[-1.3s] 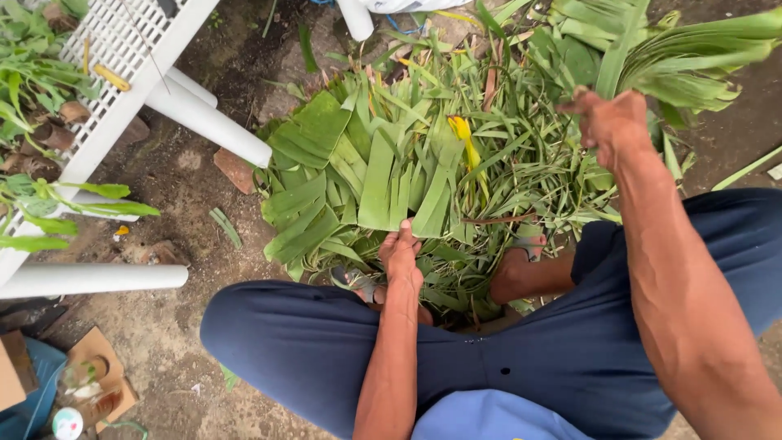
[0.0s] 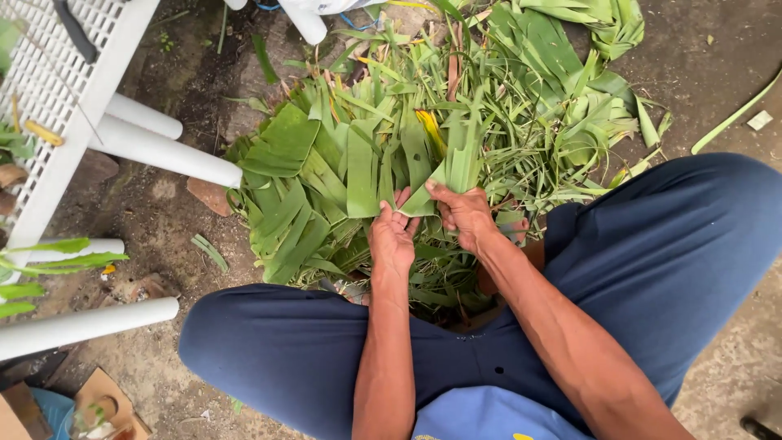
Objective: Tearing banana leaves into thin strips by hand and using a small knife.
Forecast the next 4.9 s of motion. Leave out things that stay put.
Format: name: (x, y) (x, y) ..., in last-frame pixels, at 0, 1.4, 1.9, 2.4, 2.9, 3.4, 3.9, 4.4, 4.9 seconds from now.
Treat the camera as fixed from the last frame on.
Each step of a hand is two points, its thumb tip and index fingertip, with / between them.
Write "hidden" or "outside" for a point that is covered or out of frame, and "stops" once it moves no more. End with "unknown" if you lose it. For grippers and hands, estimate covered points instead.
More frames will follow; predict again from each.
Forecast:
bundle of banana leaf strips: (463, 159) (469, 166) (457, 141) (446, 167) (445, 164) (444, 166) (435, 171) (439, 175) (514, 122)
large split banana leaf: (376, 174) (373, 183) (379, 192) (372, 192) (369, 192) stops
left hand: (381, 201)/(397, 190) (407, 222)/(397, 209) (397, 227)/(396, 217) (403, 219)/(389, 208) (409, 220)/(391, 209) (406, 219)/(387, 210) (397, 223)/(382, 215) (399, 225)/(382, 215) (404, 230)/(391, 221)
right hand: (426, 186)/(431, 202) (450, 160)/(437, 179) (422, 192)/(425, 189) (421, 214)/(427, 207) (422, 214)/(429, 211) (415, 213)/(428, 217) (413, 220)/(413, 216) (405, 216)/(410, 214) (461, 145)/(473, 153)

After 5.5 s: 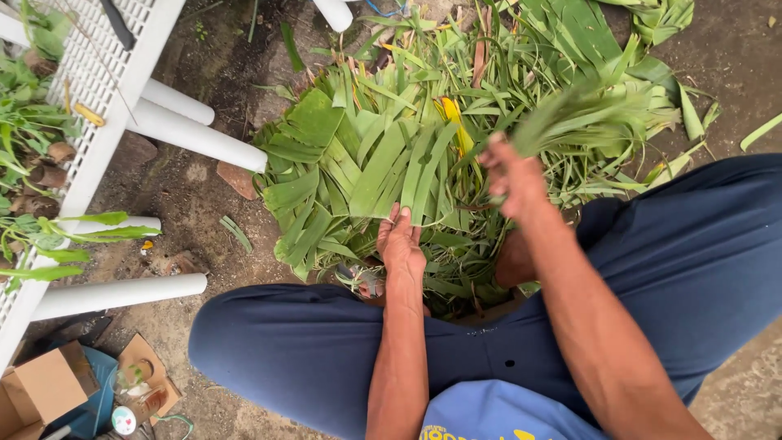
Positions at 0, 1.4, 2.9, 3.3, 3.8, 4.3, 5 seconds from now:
bundle of banana leaf strips: (544, 128) (476, 170) (476, 141) (564, 129) (482, 149) (494, 149) (564, 134)
large split banana leaf: (391, 174) (387, 169) (385, 157) (370, 162) (397, 163) stops
left hand: (407, 211)/(397, 208) (404, 201)/(404, 196) (387, 188)/(398, 187) (391, 192)/(395, 189) (406, 198)/(404, 194) (405, 203)/(405, 195) (413, 195)/(410, 189)
right hand: (492, 136)/(486, 149) (443, 177)/(446, 181) (435, 169)/(444, 179) (520, 119)/(524, 133) (443, 165)/(451, 173) (463, 156)/(463, 157) (535, 130)/(513, 156)

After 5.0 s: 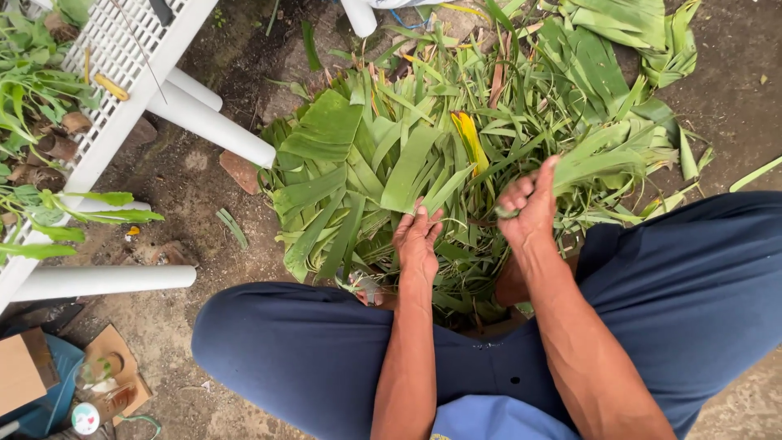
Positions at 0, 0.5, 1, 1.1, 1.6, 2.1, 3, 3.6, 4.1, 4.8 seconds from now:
bundle of banana leaf strips: (584, 165) (497, 175) (519, 158) (531, 164) (506, 157) (493, 175) (483, 177) (456, 193) (481, 179) (472, 172)
large split banana leaf: (407, 174) (410, 173) (414, 164) (414, 168) (424, 177) (420, 182) (416, 187) (403, 184) (416, 184) (419, 189)
left hand: (424, 209)/(421, 202) (428, 206)/(428, 202) (403, 191)/(404, 186) (404, 198)/(403, 190) (411, 210)/(409, 204) (410, 218)/(408, 214) (406, 216)/(405, 215) (405, 216)/(404, 216) (408, 213)/(406, 210) (420, 215)/(416, 209)
right hand: (556, 158)/(531, 181) (452, 203)/(462, 208) (472, 192)/(479, 196) (487, 186)/(488, 191) (465, 188)/(462, 207) (449, 199)/(453, 224) (447, 191)/(443, 207) (432, 211)/(426, 228) (439, 199)/(446, 216) (435, 211)/(440, 211)

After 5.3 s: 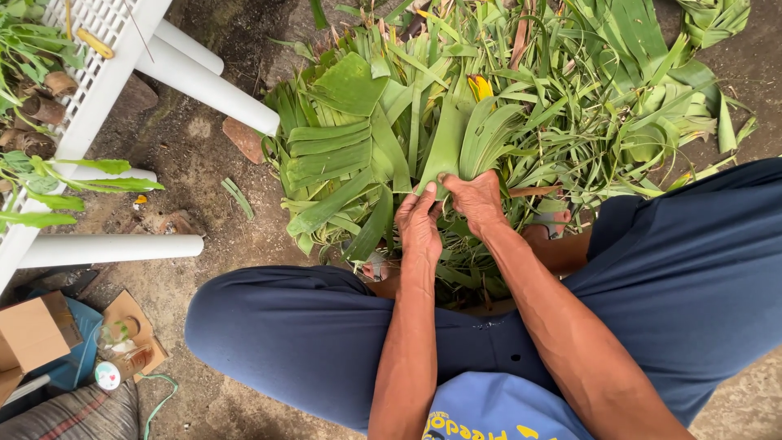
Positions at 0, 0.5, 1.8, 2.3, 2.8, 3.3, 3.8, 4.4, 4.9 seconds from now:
bundle of banana leaf strips: (485, 139) (482, 143) (508, 143) (507, 135) (514, 122) (540, 131) (496, 141) (596, 110) (511, 135)
left hand: (433, 185)/(427, 179) (433, 188)/(427, 183) (417, 193)/(411, 188) (430, 189)/(419, 185) (437, 189)/(428, 186) (430, 181)/(426, 178) (438, 180)/(435, 178) (432, 170)/(435, 171) (442, 176)/(444, 178)
right hand: (447, 183)/(452, 173) (445, 187)/(449, 180) (458, 178)/(474, 192) (451, 177)/(464, 183) (459, 188)/(472, 175) (497, 153)/(502, 168) (454, 162)/(463, 175) (554, 108)/(552, 118) (486, 147)/(485, 151)

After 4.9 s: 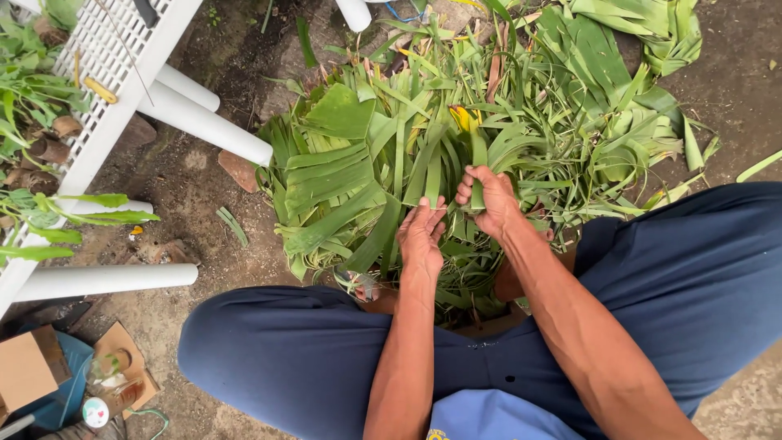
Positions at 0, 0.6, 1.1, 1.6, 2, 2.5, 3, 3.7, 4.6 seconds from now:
bundle of banana leaf strips: (489, 159) (475, 163) (488, 136) (485, 143) (527, 148) (645, 118) (602, 128) (553, 119) (538, 102)
large split banana leaf: (413, 181) (404, 192) (362, 178) (372, 148) (404, 139) (359, 140) (349, 23) (354, 155) (285, 144)
left hand: (427, 199)/(429, 201) (441, 202)/(441, 204) (390, 165)/(434, 207) (441, 174)/(412, 192) (392, 172)/(404, 172) (326, 163)/(336, 147) (308, 52)/(352, 23) (365, 184)/(380, 187) (373, 142)/(422, 150)
right hand: (466, 171)/(465, 174) (441, 190)/(448, 200) (455, 180)/(458, 173) (459, 197)/(459, 173) (477, 159)/(484, 157) (617, 92)/(615, 107) (581, 124)/(583, 125) (522, 130)/(514, 134) (624, 103)/(591, 148)

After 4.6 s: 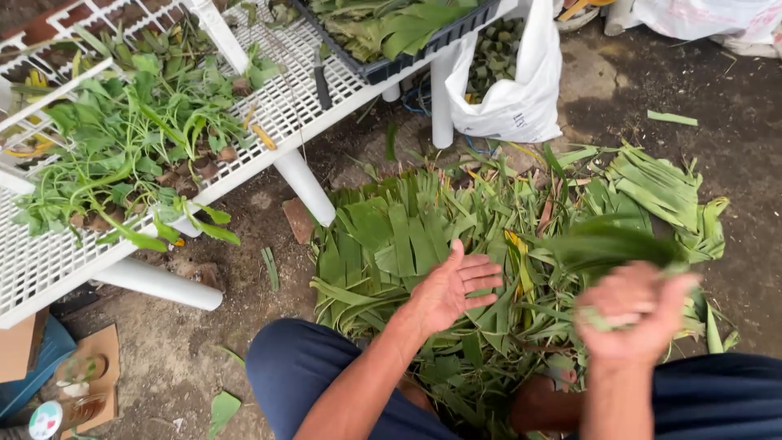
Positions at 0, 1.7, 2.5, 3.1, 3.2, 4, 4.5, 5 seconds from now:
bundle of banana leaf strips: (617, 254) (489, 252) (482, 215) (579, 279) (584, 278) (549, 270) (525, 266) (515, 267)
small black-handled knife: (321, 83) (338, 60) (611, 260) (597, 301) (603, 292) (677, 306) (702, 351) (653, 295)
left hand: (459, 239)/(491, 259) (507, 285)/(494, 285) (488, 211)/(504, 189) (564, 250)/(572, 240) (570, 250)/(575, 239) (582, 264)/(572, 244) (555, 248)/(546, 243) (561, 253)/(551, 252)
right hand: (695, 278)/(659, 305) (356, 84)/(365, 87) (611, 291)/(594, 288) (592, 345)/(565, 332) (602, 348)/(576, 335) (585, 319)/(629, 286) (644, 326)/(672, 371) (590, 307)/(631, 324)

